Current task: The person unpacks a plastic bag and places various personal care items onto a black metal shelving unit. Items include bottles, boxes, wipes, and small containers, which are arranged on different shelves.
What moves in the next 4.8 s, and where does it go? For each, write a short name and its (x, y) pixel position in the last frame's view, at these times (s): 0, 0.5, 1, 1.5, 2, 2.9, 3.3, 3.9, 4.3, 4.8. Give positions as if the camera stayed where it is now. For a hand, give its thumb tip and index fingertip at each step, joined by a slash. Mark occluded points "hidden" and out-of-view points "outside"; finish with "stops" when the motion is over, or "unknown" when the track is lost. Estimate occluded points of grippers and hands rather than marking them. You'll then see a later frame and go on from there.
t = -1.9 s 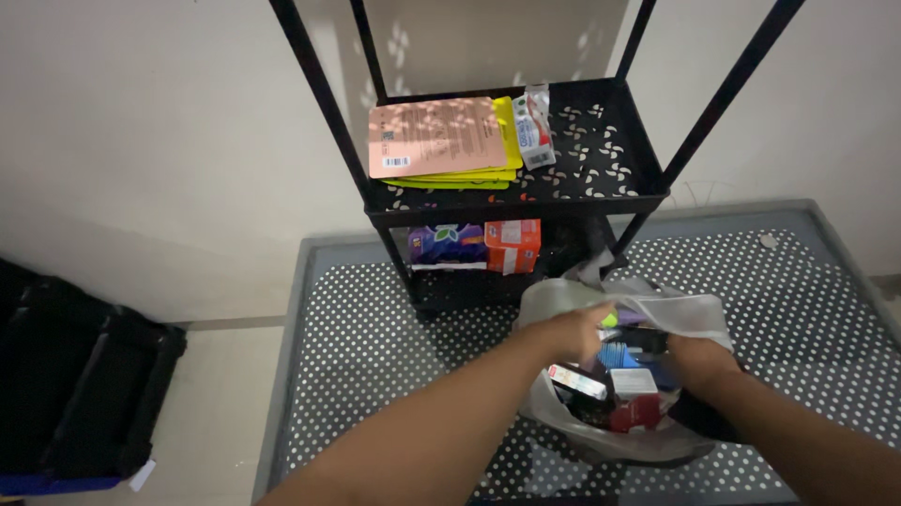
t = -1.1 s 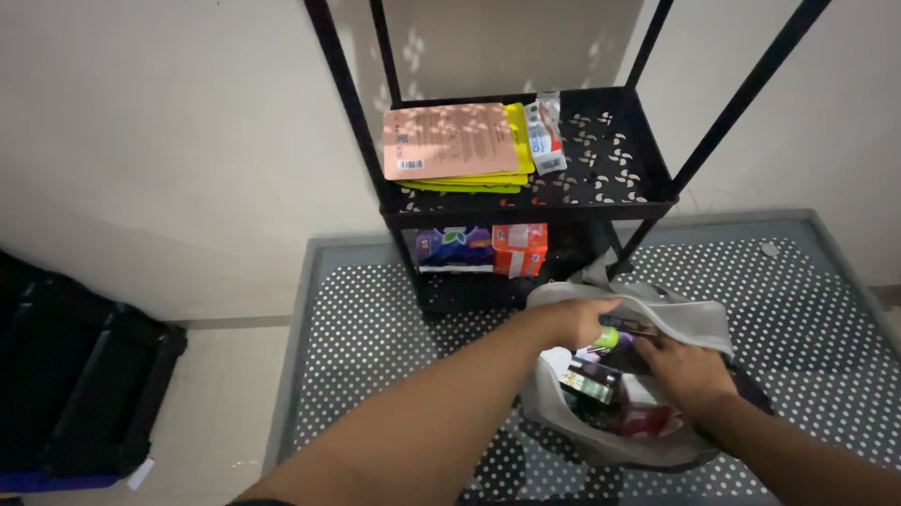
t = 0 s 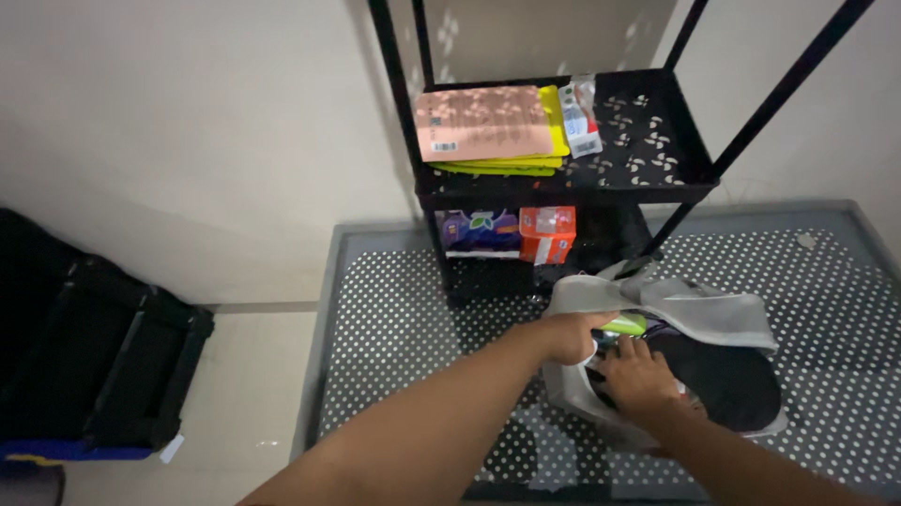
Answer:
translucent plastic bag: (659, 358) (662, 361) (677, 363) (682, 360) (663, 364) stops
dark green bottle: (610, 372) (603, 371) (641, 375) (698, 353) (724, 325) hidden hidden outside outside outside
small white jar: hidden hidden hidden hidden (627, 347) (546, 33) outside outside outside outside
left hand: (584, 339)/(620, 310) (584, 350)/(587, 334) (592, 349)/(594, 339) (593, 348)/(595, 348) (637, 357)/(635, 349) (593, 46)/outside outside outside outside outside
right hand: (603, 388)/(614, 364) (606, 402)/(617, 358) (642, 397)/(664, 355) (716, 367)/(724, 367) (748, 336)/(716, 353) (696, 21)/outside outside outside outside outside

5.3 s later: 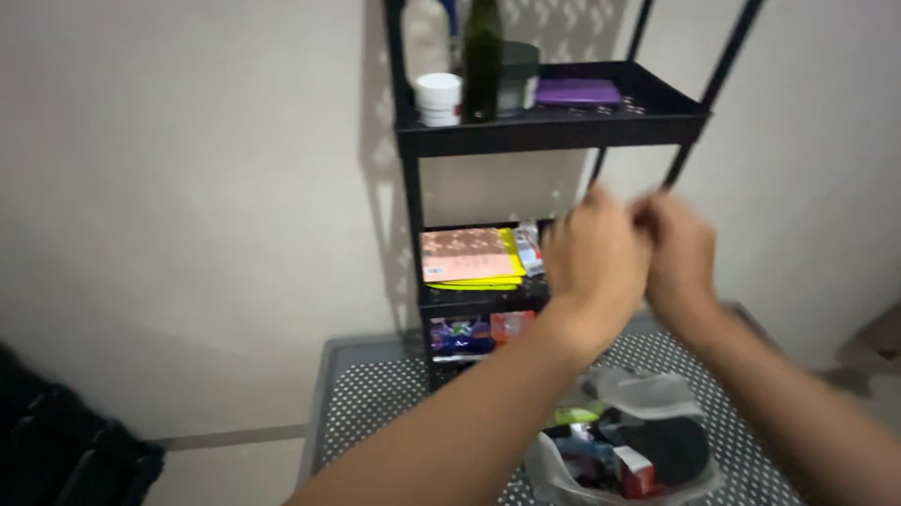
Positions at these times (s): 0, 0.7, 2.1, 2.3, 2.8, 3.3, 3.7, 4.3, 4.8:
translucent plastic bag: (622, 439) (624, 444) (625, 428) (630, 433) (639, 425) (622, 425) stops
lime green spray bottle with purple cap: (577, 415) (577, 415) (584, 461) (591, 464) (600, 468) (606, 473) (615, 456) (611, 355) (617, 233)
left hand: (640, 216)/(608, 201) (580, 452)/(569, 412) (556, 448)/(553, 446) (555, 459)/(549, 457) (555, 471)/(554, 463) (575, 468)/(576, 461) (586, 440)/(590, 442) (577, 329)/(577, 340) (561, 232)/(584, 246)
right hand: (635, 219)/(633, 212) (637, 439)/(627, 432) (606, 470)/(588, 431) (618, 475)/(599, 452) (628, 493)/(614, 462) (630, 499)/(619, 466) (636, 481)/(627, 453) (639, 371)/(633, 355) (623, 241)/(617, 218)

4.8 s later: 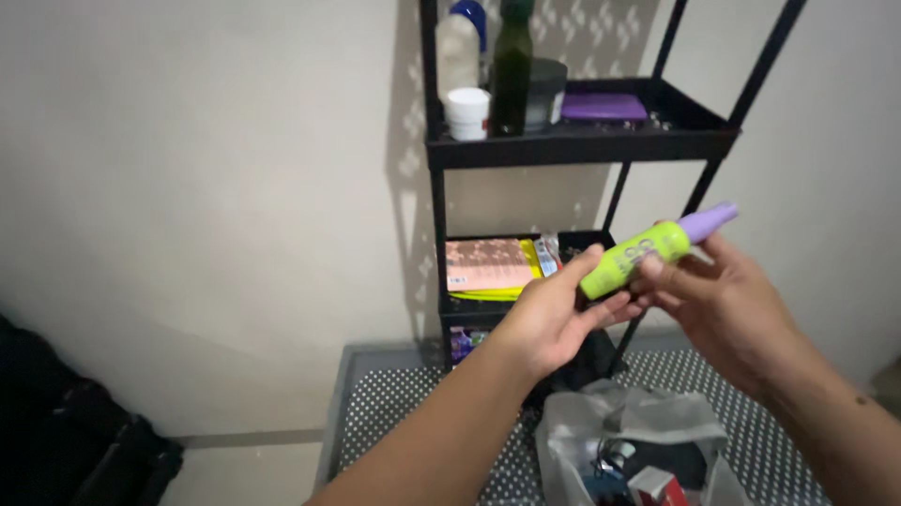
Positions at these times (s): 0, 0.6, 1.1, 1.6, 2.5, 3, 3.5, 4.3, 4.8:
translucent plastic bag: (633, 453) (633, 453) (633, 453) (633, 453) (633, 453) (633, 453) (652, 480) (640, 477) (650, 466)
lime green spray bottle with purple cap: (650, 253) outside (589, 68) (576, 65) (572, 78) stops
slim black tube: (584, 295) (562, 61) hidden hidden (542, 96) stops
left hand: (591, 249)/(613, 264) (576, 81)/(573, 76) (555, 51)/(548, 60) (567, 67)/(556, 55) (646, 122)/(632, 113) (659, 413)/(633, 402) outside outside outside
right hand: (657, 261)/(650, 238) (676, 6)/outside (578, 89)/(601, 59) (573, 120)/(571, 76) (675, 128)/(685, 112) (665, 421)/(656, 421) outside outside outside/(623, 499)

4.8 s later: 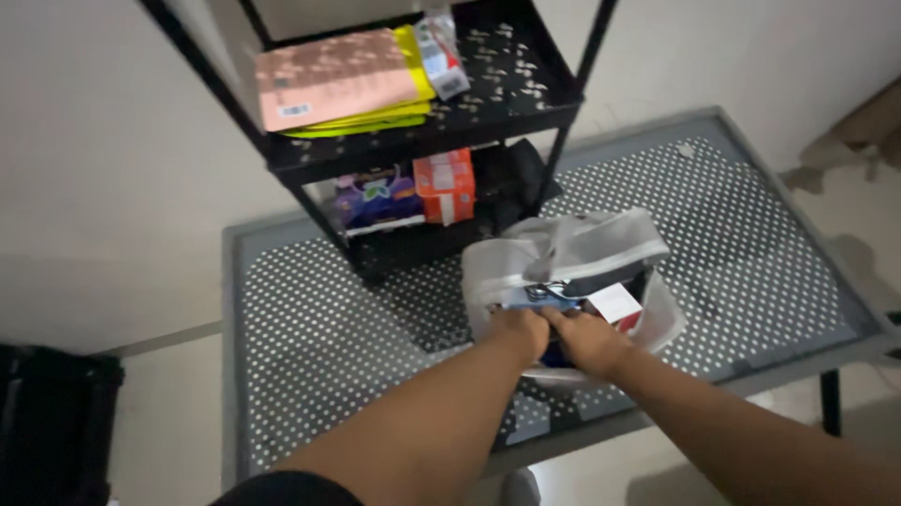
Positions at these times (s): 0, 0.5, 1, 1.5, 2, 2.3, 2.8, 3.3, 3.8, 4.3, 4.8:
dark blue compact case: hidden (556, 320) (609, 296) (597, 151) hidden outside outside outside outside outside hidden
small blue spray bottle with white cap: hidden hidden (550, 342) (535, 249) outside outside outside outside outside outside outside
left hand: (535, 333)/(535, 333) (525, 350)/(523, 349) (536, 334)/(535, 327) (545, 272)/(520, 248) outside outside outside outside outside outside (577, 257)/(560, 254)
right hand: (565, 336)/(546, 309) (571, 339)/(555, 304) (617, 298)/(614, 257) (631, 150)/(643, 89) outside outside outside outside outside outside (602, 239)/(591, 248)

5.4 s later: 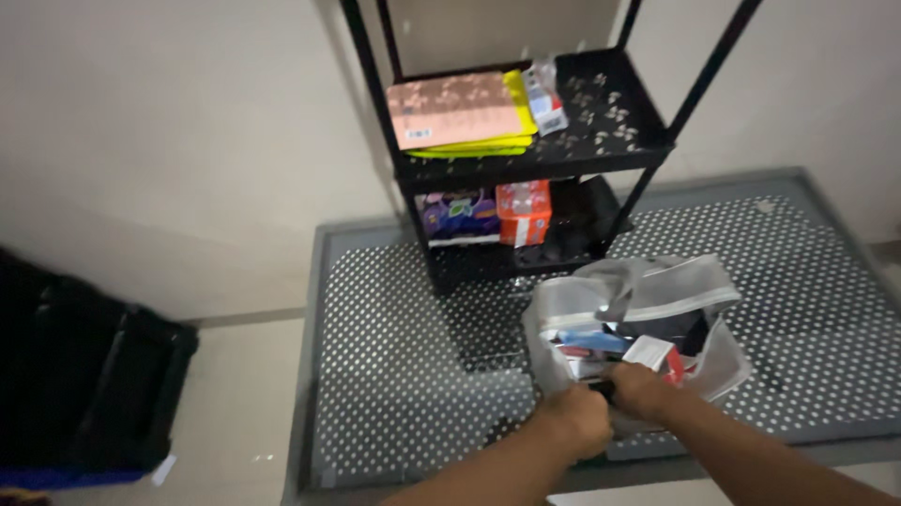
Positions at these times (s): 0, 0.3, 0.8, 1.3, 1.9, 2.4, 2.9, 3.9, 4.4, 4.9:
red and white spray bottle: hidden hidden hidden hidden (588, 394) (587, 367) (586, 356) (541, 310) (573, 87) outside
pink lip gloss tube: hidden hidden hidden hidden hidden hidden hidden hidden (651, 108) outside
left hand: (605, 431)/(591, 425) (601, 431)/(594, 426) (601, 401)/(598, 398) (590, 391)/(584, 387) (575, 370)/(566, 330) (571, 373)/(570, 346) (580, 367)/(575, 350) (552, 314)/(539, 309) (594, 93)/(564, 80) outside
right hand: (605, 398)/(604, 388) (614, 395)/(607, 377) (601, 401)/(594, 369) (609, 411)/(599, 379) (613, 408)/(603, 385) (597, 347)/(587, 365) (574, 374)/(566, 375) (581, 360)/(599, 355) (696, 90)/(707, 106) outside

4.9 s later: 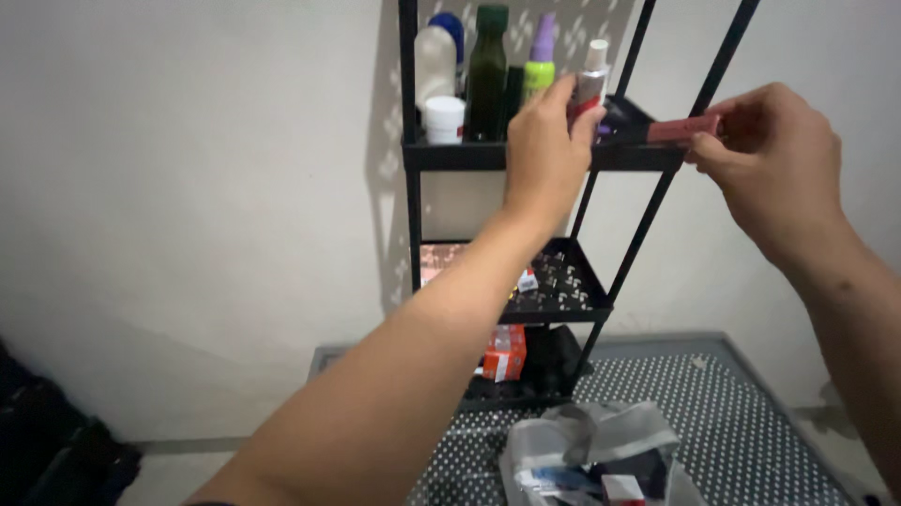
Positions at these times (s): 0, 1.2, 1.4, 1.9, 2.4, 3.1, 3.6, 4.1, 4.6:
translucent plastic bag: (594, 458) (594, 458) (594, 458) (594, 458) (594, 458) (613, 486) (565, 466) (526, 451) (528, 457)
lime green spray bottle with purple cap: (538, 76) (524, 65) (523, 70) (530, 74) (540, 86) hidden hidden hidden hidden
red and white spray bottle: (588, 90) (546, 63) (546, 63) hidden hidden hidden hidden hidden hidden
pink lip gloss tube: (683, 129) (585, 128) (576, 131) (599, 135) (608, 137) hidden hidden hidden hidden
left hand: (599, 104)/(581, 77) (533, 96)/(527, 65) (534, 94)/(528, 74) (559, 111)/(544, 82) (660, 227)/(648, 226) (561, 495)/(562, 452) (521, 475)/(499, 388) (478, 465)/(467, 400) outside
right hand: (701, 137)/(722, 121) (617, 121)/(607, 115) (610, 122)/(597, 121) (627, 132)/(627, 113) (695, 249)/(684, 245) (623, 492)/(614, 491) (551, 501)/(540, 497) outside/(508, 503) (553, 492)/(548, 481)

